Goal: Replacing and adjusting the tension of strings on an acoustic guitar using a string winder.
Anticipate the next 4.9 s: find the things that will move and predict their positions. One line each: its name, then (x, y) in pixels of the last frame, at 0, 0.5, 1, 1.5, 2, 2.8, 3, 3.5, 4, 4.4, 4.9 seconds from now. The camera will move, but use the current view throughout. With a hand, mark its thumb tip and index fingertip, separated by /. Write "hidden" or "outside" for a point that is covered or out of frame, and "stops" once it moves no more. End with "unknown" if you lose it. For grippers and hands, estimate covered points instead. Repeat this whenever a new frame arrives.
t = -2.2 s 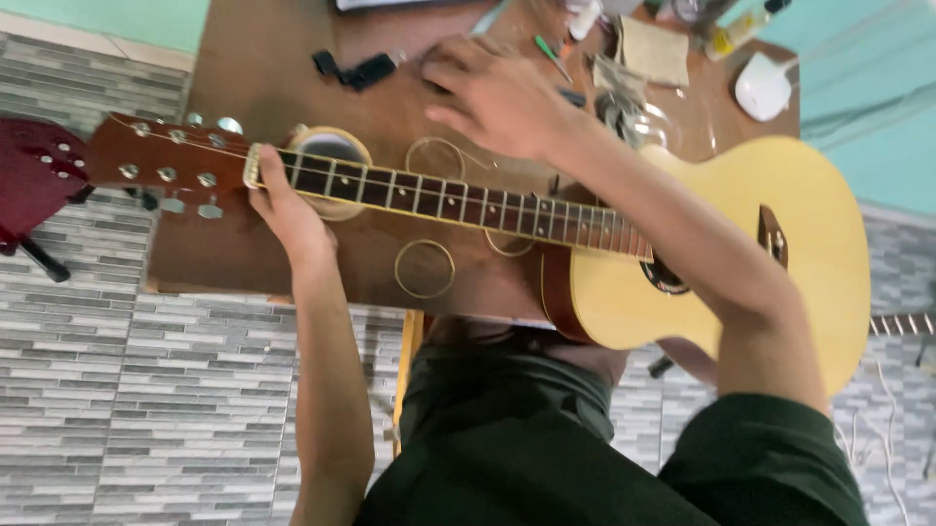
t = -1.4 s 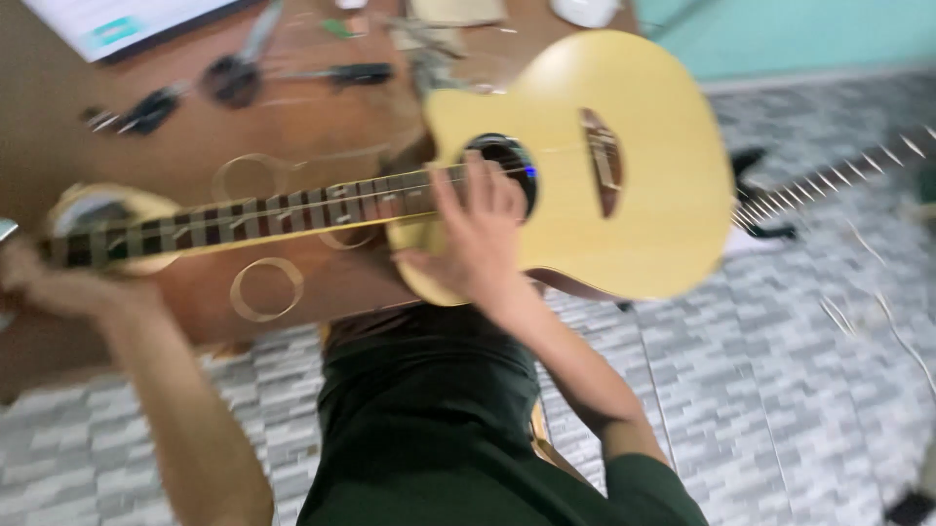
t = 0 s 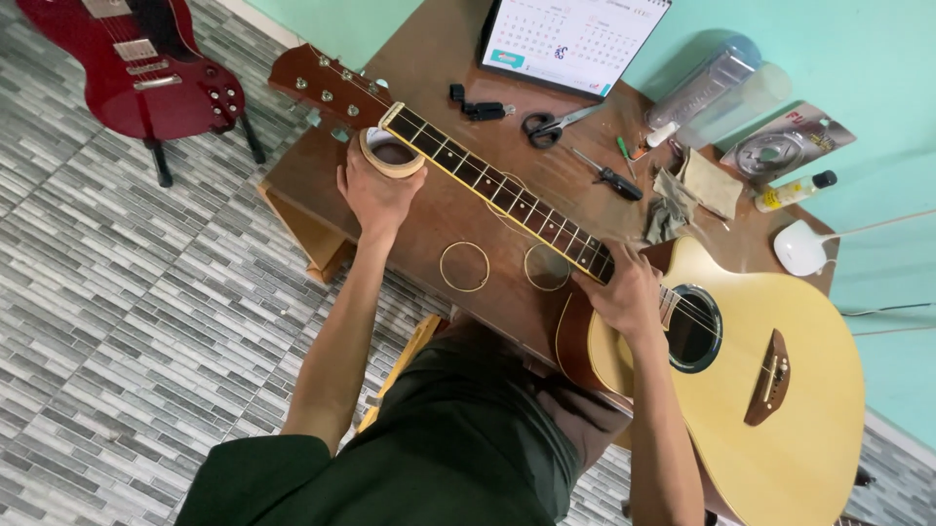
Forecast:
bronze guitar string: (548, 267) (548, 267) (548, 267) (542, 295) (518, 291) (530, 275) (524, 268) (557, 341) (587, 407) (585, 397) (576, 359)
bronze guitar string: (505, 196) (505, 196) (505, 196) (505, 196) (505, 196) (440, 192) (428, 245) (484, 331) (528, 368) (511, 350) (466, 216)
left hand: (423, 171)/(356, 134) (410, 161)/(342, 126) (529, 286)/(526, 261) (526, 316)/(531, 313) (482, 221)/(479, 219) (449, 208)/(451, 203) (413, 238)/(419, 234) (444, 298)/(461, 296) (478, 338)/(492, 337) (459, 314)/(474, 315) (459, 198)/(450, 195)
right hand: (570, 276)/(598, 238) (574, 279)/(600, 239) (581, 352)/(651, 341) (552, 359)/(566, 344) (539, 306)/(533, 300) (544, 294)/(538, 288) (535, 289)/(532, 284) (581, 369)/(579, 352) (612, 431)/(601, 413) (614, 423)/(606, 408) (603, 387)/(596, 378)

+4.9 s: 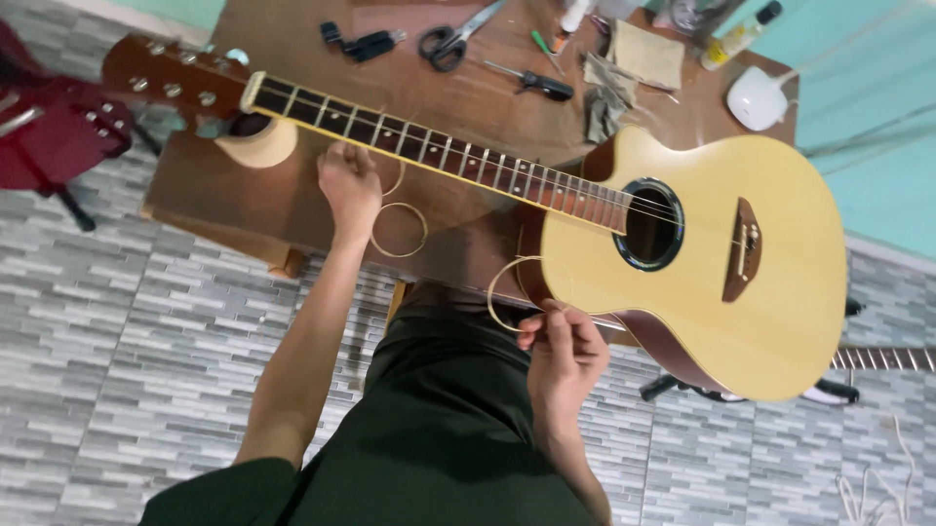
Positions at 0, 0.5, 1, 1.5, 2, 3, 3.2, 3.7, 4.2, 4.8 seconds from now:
bronze guitar string: (522, 294) (544, 318) (521, 331) (526, 339) (507, 314) (512, 307) (500, 338) (506, 322) (514, 325) (516, 314)
left hand: (362, 152)/(353, 152) (517, 294)/(534, 281) (511, 304)/(511, 294) (510, 329)/(517, 329) (471, 271)/(466, 293) (490, 294)/(490, 332) (491, 295)/(483, 310) (482, 273)/(465, 308) (492, 290)/(472, 318) (490, 289)/(505, 287)
right hand: (557, 314)/(547, 307) (563, 332)/(561, 313) (552, 320)/(541, 308) (563, 320)/(550, 313) (562, 309)/(542, 306) (537, 291)/(530, 283) (497, 329)/(479, 319) (527, 318)/(529, 303) (536, 317)/(535, 306) (548, 298)/(547, 296)

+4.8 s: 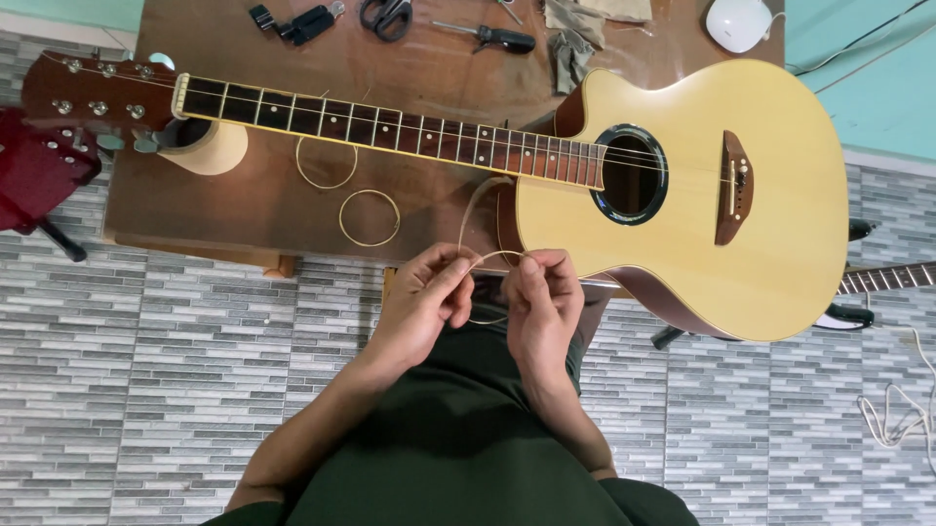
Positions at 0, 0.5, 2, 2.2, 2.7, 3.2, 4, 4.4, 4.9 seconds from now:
bronze guitar string: (491, 285) (478, 284) (483, 282) (489, 288) (496, 294) (497, 310) (483, 296) (481, 279) (489, 298)
left hand: (463, 263)/(479, 258) (448, 262)/(455, 258) (455, 279)/(462, 263) (471, 334)/(477, 283) (397, 268)/(402, 243) (492, 275)/(513, 264) (464, 283)/(476, 286) (461, 270)/(434, 255) (464, 269)/(478, 267)
right hand: (526, 262)/(524, 261) (529, 266)/(529, 256) (525, 262)/(524, 248) (525, 264)/(527, 251) (545, 266)/(549, 257) (519, 285)/(523, 279) (521, 285)/(514, 285) (521, 279)/(518, 277) (513, 281)/(510, 276)

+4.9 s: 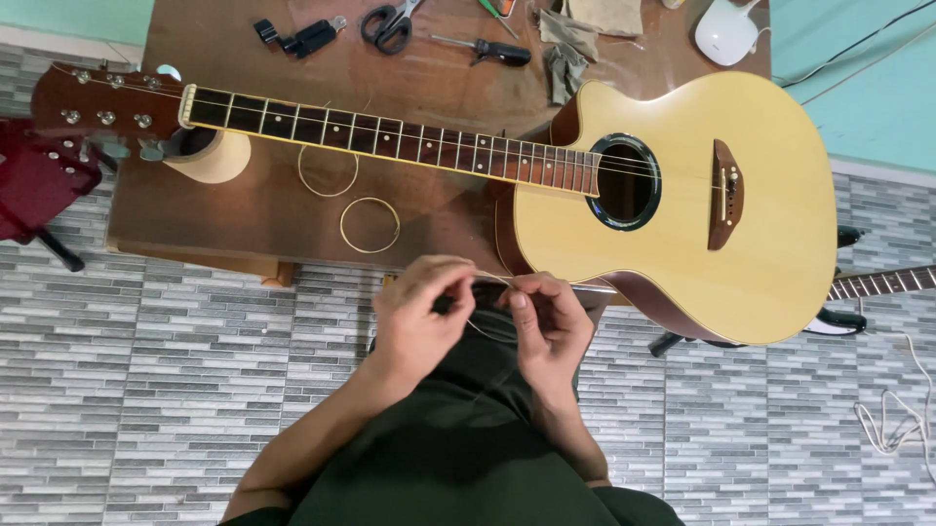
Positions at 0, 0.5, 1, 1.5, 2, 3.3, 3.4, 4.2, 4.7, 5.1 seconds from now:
bronze guitar string: (491, 302) (485, 308) (498, 310) (483, 316) (473, 323) (475, 307) (479, 301) (466, 318) (433, 297) (461, 369)
left hand: (466, 275)/(481, 272) (465, 287)/(458, 270) (468, 301)/(478, 283) (475, 297)/(481, 288) (469, 290)/(471, 276) (480, 290)/(473, 290) (461, 275)/(453, 266) (471, 323)/(454, 320) (358, 262)/(375, 284) (313, 254)/(327, 276)
right hand: (514, 286)/(511, 281) (528, 288)/(522, 286) (537, 293)/(525, 280) (512, 291)/(501, 276) (496, 292)/(486, 289) (497, 298)/(495, 290) (499, 298)/(506, 289) (481, 303)/(471, 296) (573, 288)/(549, 277) (727, 343)/(715, 352)

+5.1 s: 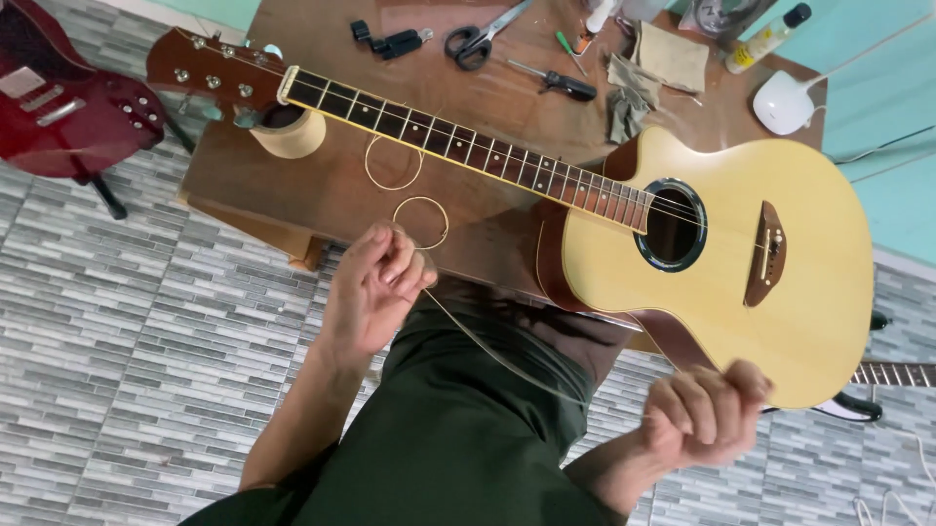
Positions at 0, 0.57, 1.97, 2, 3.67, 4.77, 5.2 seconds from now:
bronze guitar string: (505, 365) (500, 379) (522, 312) (521, 312) (486, 339) (627, 326) (555, 296)
left hand: (386, 231)/(397, 253) (473, 300)/(484, 295) (507, 284)/(527, 281) (507, 287)/(526, 283) (455, 256)/(475, 276) (606, 307)/(605, 305) (361, 177)/(342, 140)
right hand: (765, 389)/(755, 393) (740, 479)/(659, 399) (541, 297)/(534, 292) (538, 297)/(532, 294) (773, 457)/(763, 437) (630, 316)/(623, 303) (611, 344)/(594, 335)

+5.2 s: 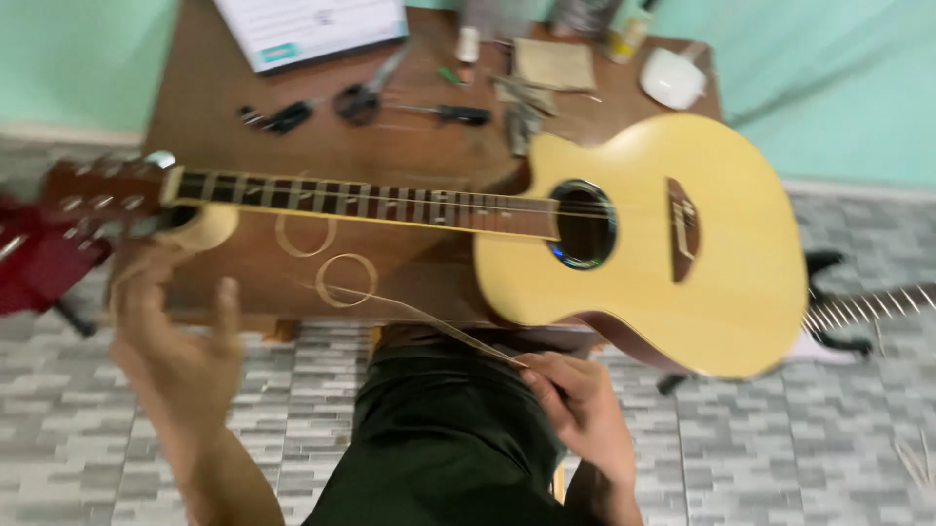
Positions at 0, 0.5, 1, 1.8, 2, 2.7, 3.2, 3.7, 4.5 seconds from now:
bronze guitar string: (461, 336) (440, 392) (425, 305) (466, 292) (473, 264) (447, 287) (436, 281) (446, 241) (471, 261)
small black bridge pin: hidden hidden hidden hidden hidden hidden (472, 185) (475, 180) (720, 170)
left hand: (221, 276)/(185, 250) (186, 389)/(218, 384) (170, 317)/(190, 303) (303, 304)/(304, 298) (338, 317)/(341, 317) (357, 323)/(364, 321) (365, 328)/(370, 333) (360, 290)/(361, 286) (371, 280)/(371, 280)
right hand: (522, 372)/(509, 365) (552, 413)/(538, 410) (735, 238)/(730, 230) (706, 240)/(702, 235) (714, 251)/(712, 236) (634, 158)/(601, 137) (463, 157)/(468, 157) (488, 162)/(481, 173) (707, 181)/(708, 151)

